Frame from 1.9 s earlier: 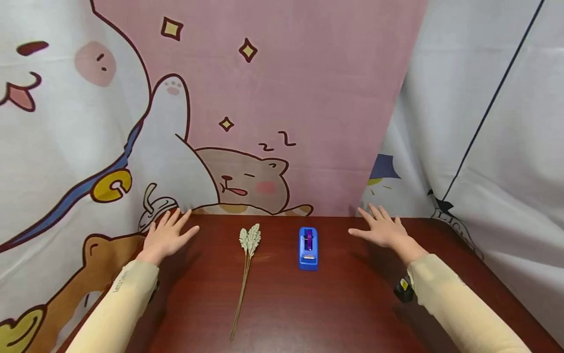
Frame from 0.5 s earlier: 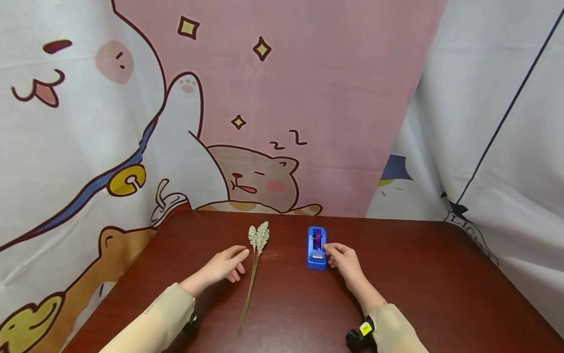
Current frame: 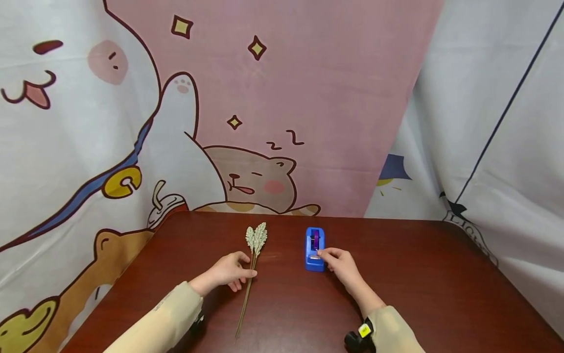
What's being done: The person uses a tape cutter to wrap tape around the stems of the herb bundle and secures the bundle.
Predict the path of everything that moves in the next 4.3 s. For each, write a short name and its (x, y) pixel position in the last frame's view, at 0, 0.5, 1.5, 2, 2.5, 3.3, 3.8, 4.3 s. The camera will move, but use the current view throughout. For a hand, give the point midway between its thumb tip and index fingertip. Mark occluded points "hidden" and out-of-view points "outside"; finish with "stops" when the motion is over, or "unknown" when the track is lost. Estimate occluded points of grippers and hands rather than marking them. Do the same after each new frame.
dried herb bundle: (253, 265) (252, 265) (255, 266) (266, 245) stops
left hand: (259, 269) (260, 272) (266, 259) (282, 259) (299, 253) (319, 240) stops

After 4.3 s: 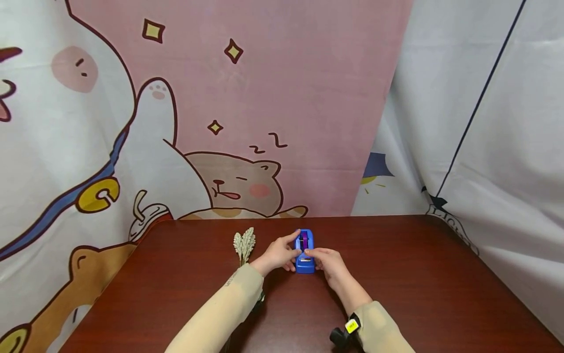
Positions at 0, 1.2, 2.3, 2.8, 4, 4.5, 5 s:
strip of clear tape: (304, 251) (304, 260) (306, 272) (306, 278) (307, 287) stops
left hand: (307, 241) (307, 241) (307, 240) (307, 241) (307, 241) (279, 238) (244, 259)
right hand: (312, 254) (311, 271) (312, 285) (312, 294) (313, 315) stops

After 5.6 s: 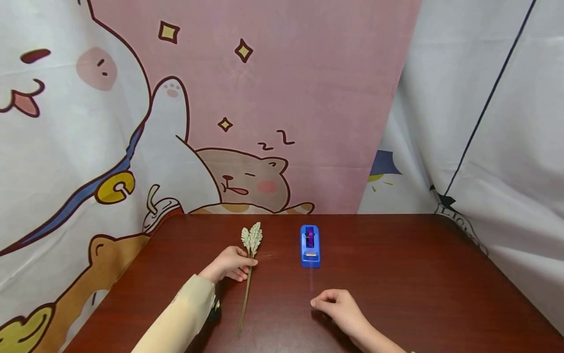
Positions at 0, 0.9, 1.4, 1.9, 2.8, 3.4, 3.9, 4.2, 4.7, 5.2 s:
dried herb bundle: (250, 265) (251, 267) (240, 228) (237, 249) (298, 332) (322, 301) (323, 281) (327, 280) (330, 288) (328, 290)
strip of clear tape: (311, 280) (311, 281) (312, 281) (313, 280) (312, 264) (314, 262) (313, 271) (313, 273) (315, 277) (314, 278)
left hand: (257, 262) (258, 264) (247, 231) (240, 256) (302, 326) (316, 303) (318, 285) (317, 286) (315, 294) (315, 296)
right hand: (317, 306) (317, 307) (318, 307) (322, 301) (318, 271) (323, 268) (322, 284) (321, 294) (321, 302) (320, 302)

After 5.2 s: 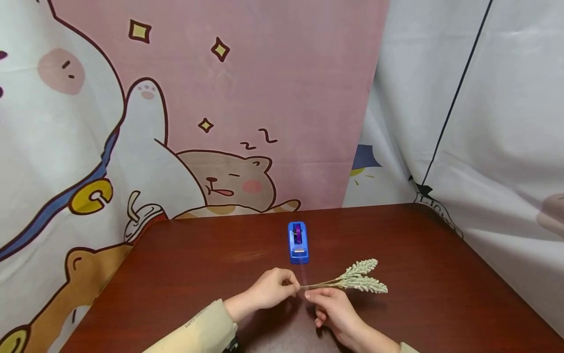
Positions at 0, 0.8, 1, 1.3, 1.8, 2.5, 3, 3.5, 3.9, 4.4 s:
dried herb bundle: (316, 285) (314, 284) (314, 284) (315, 285) (316, 283) (317, 280) (313, 281) (307, 277) stops
left hand: (305, 291) (305, 291) (305, 292) (305, 291) (305, 291) (308, 284) (305, 283) stops
right hand: (310, 297) (310, 287) (310, 285) (309, 289) (309, 288) (314, 298) (319, 282) stops

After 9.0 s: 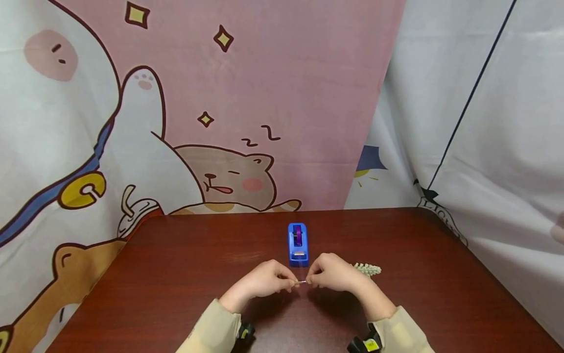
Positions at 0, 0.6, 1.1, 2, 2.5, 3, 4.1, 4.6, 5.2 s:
left hand: (301, 287) (301, 284) (302, 283) (300, 282) (301, 281) (300, 279) stops

